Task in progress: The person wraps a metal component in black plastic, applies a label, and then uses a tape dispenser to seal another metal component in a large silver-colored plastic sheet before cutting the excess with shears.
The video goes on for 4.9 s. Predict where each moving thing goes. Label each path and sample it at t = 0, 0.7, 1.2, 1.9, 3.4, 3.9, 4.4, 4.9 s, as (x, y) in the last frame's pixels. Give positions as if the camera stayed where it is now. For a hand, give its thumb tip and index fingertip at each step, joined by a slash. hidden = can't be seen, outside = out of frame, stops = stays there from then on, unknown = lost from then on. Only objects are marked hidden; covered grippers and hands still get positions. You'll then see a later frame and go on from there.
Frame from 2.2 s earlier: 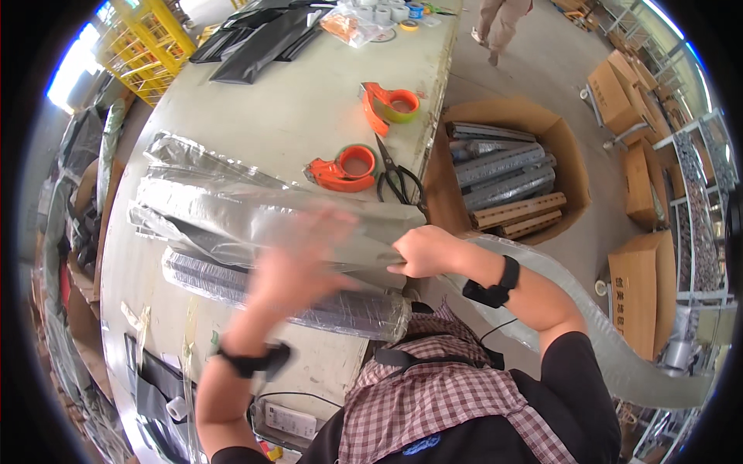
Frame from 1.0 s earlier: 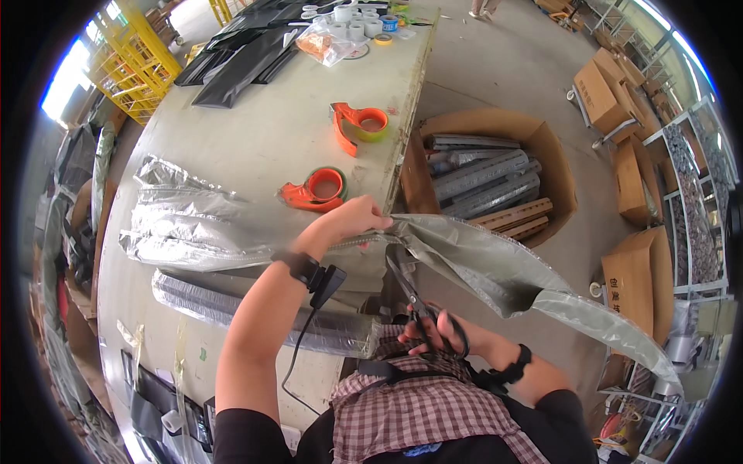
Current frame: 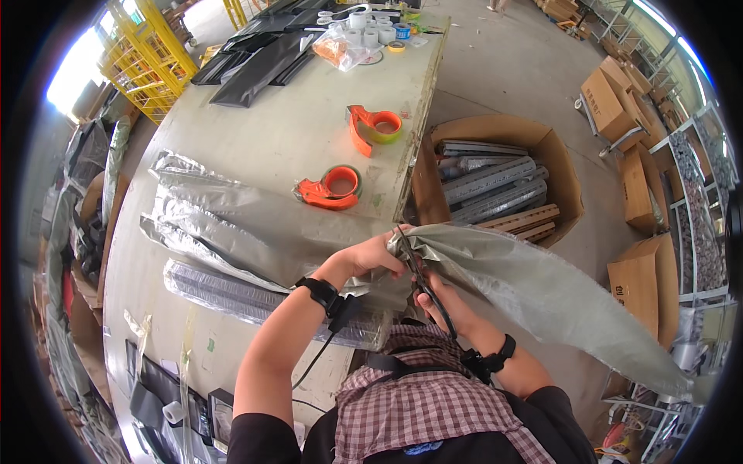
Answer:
black-handled shears: (423, 282) (407, 267) (409, 199) (386, 176) stops
large silver plastic sheet: (441, 246) (448, 251) (470, 300) (464, 270) (314, 334) (349, 342) (356, 341) (370, 264)
left hand: (403, 269)/(422, 232) (394, 265)/(411, 249) (397, 268)/(394, 254) (396, 269)/(392, 229) (144, 279)/(154, 272) (160, 275)/(169, 273) (152, 277)/(160, 271) (259, 241)/(251, 200)
right hand: (416, 295)/(416, 271) (408, 273)/(399, 269) (399, 201)/(407, 201) (458, 280)/(453, 265) (502, 367)/(493, 355) (474, 351)/(473, 340) (477, 343)/(474, 335) (394, 275)/(396, 262)

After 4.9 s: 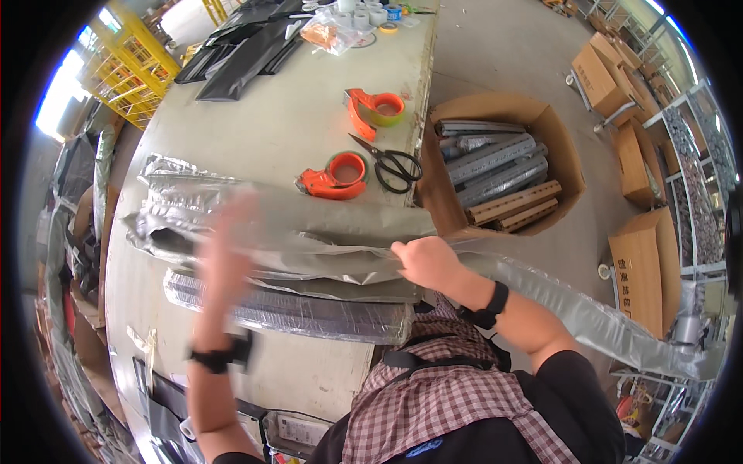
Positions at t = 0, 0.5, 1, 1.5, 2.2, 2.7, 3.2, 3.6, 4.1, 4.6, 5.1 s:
black-handled shears: (388, 164) (373, 163) (463, 220) (454, 259) (462, 271) (443, 255) (432, 185) (362, 159) (371, 154) stops
large silver plastic sheet: (377, 255) (384, 244) (407, 229) (466, 206) (486, 218) (474, 222) (584, 276) (583, 274) (587, 281) (506, 312) (485, 306)
left hand: (257, 245)/(244, 201) (386, 255)/(378, 247) (398, 222)/(387, 225) (440, 194)/(422, 202) (450, 240)/(464, 203) (420, 235)/(435, 202) (414, 238)/(421, 221) (414, 260)/(428, 240) (420, 256)/(431, 225) (468, 253)/(468, 252) (286, 246)/(297, 252)
right hand: (404, 264)/(405, 251) (387, 173)/(388, 158) (453, 213)/(445, 224) (456, 253)/(434, 247) (464, 262)/(445, 267) (445, 240)/(425, 254) (404, 175)/(416, 195) (366, 169)/(365, 147) (494, 272)/(493, 267) (442, 267)/(434, 260) (383, 317)/(366, 266)

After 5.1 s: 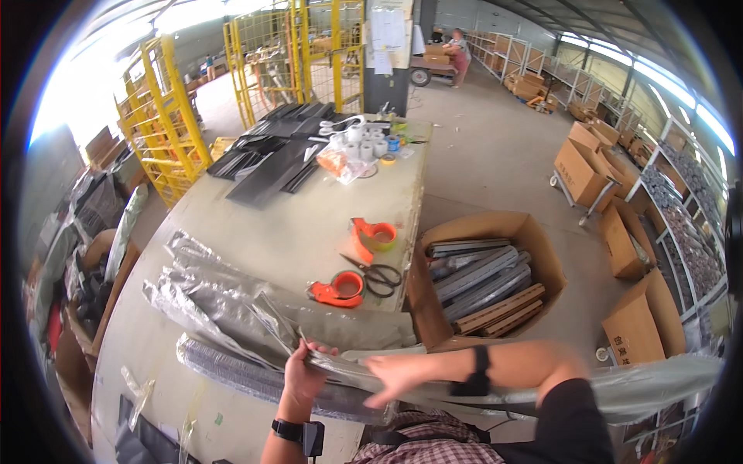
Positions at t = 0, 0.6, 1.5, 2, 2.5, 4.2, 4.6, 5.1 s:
black-handled shears: (374, 275) (374, 275) (374, 275) (374, 275) (374, 275) (443, 366) (435, 356) (429, 357)
large silver plastic sheet: (464, 392) (319, 424) (356, 428) (352, 428) (363, 344) (423, 320) (437, 327) (440, 332)
left hand: (300, 335)/(310, 341) (177, 348)/(188, 352) (166, 344)/(176, 346) (157, 347)/(165, 348) (210, 301)/(196, 277) (404, 309)/(397, 320) (416, 343)/(426, 312) (416, 347)/(432, 322)
right hand: (375, 398)/(364, 360) (477, 447)/(471, 437) (457, 426)/(451, 416) (465, 419)/(461, 412) (415, 358)/(413, 347) (444, 355)/(426, 369) (436, 356)/(415, 357) (425, 362)/(423, 365)

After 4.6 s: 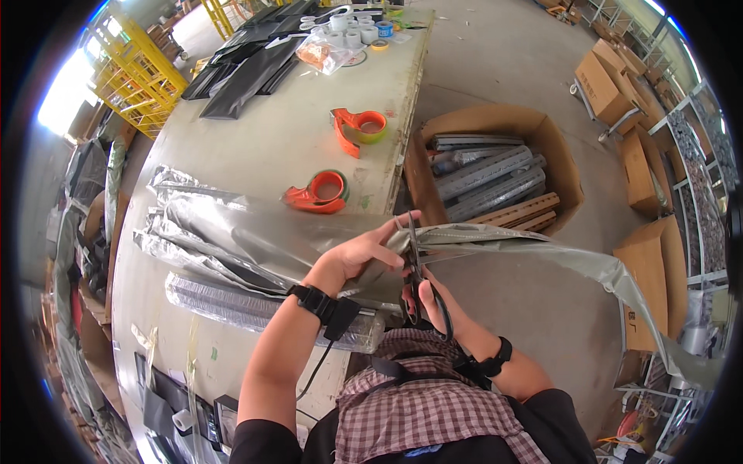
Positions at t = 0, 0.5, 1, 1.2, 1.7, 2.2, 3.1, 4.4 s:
black-handled shears: (419, 283) (413, 284) (376, 167) (342, 174) (342, 174) (342, 174) (342, 174) (354, 172)
large silver plastic sheet: (430, 239) (434, 244) (455, 279) (430, 265) (441, 236) (341, 312) (326, 350) (328, 230)
left hand: (402, 259)/(417, 218) (405, 261)/(425, 231) (402, 283)/(411, 268) (387, 275)/(399, 260) (414, 283)/(404, 225) (268, 257)/(269, 261) (162, 295)/(168, 294) (368, 259)/(347, 259)
right hand: (424, 279)/(403, 274) (413, 283)/(413, 284) (374, 180)/(374, 161) (391, 202)/(384, 182) (436, 280)/(438, 273) (477, 382)/(455, 327) (467, 350)/(464, 339) (373, 175)/(369, 158)

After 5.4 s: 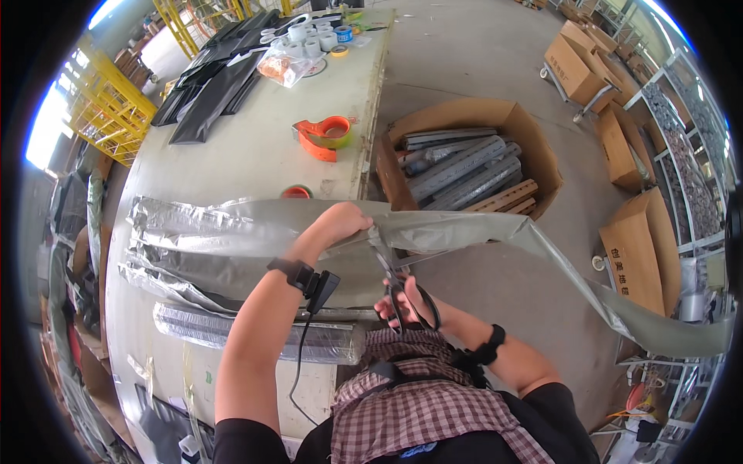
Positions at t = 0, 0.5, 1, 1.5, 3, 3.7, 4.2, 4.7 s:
black-handled shears: (401, 290) (395, 285) (386, 209) (320, 178) stops
film-wrapped bundle of metal rails: (255, 332) (255, 332) (255, 332) (255, 332) (255, 332) (234, 296) (226, 282) (229, 281)
large silver plastic sheet: (348, 230) (339, 229) (270, 246) (266, 257) (241, 264) (226, 226) (239, 197) (221, 209)
left hand: (370, 219)/(355, 223) (364, 230)/(350, 243) (343, 293)/(341, 281) (282, 285)/(243, 259) (292, 355)/(277, 384) (260, 283)/(219, 301) (259, 283)/(230, 295) (269, 301)/(258, 293)
right hand: (410, 273)/(385, 284) (403, 265)/(383, 268) (383, 212)/(387, 196) (327, 166)/(317, 162) (295, 113)/(284, 114) (302, 270)/(281, 261) (265, 254)/(255, 227) (240, 190)/(236, 186)

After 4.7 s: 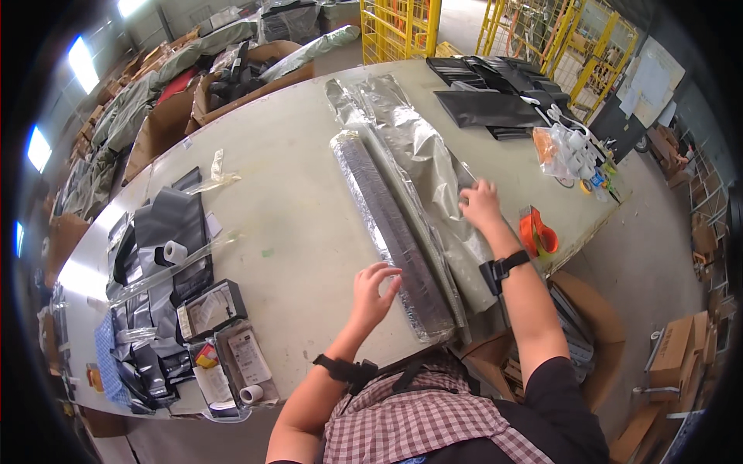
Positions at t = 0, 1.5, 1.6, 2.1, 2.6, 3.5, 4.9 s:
film-wrapped bundle of metal rails: (392, 234) (383, 230) (375, 234) (375, 234) (384, 233) (441, 326) (481, 352)
large silver plastic sheet: (435, 186) (327, 240) (325, 252) (316, 261) (307, 237) (328, 237) (361, 219)
left hand: (400, 282)/(398, 267) (332, 332)/(337, 289) (338, 335)/(347, 301) (308, 292)/(298, 255) (343, 303)/(325, 262) (319, 355)/(332, 325) (374, 358)/(374, 348)
right hand: (465, 196)/(464, 189) (379, 252)/(371, 210) (373, 256)/(347, 232) (397, 383)/(399, 384) (391, 268)/(421, 234) (476, 366)/(457, 365) (492, 425)/(502, 392)

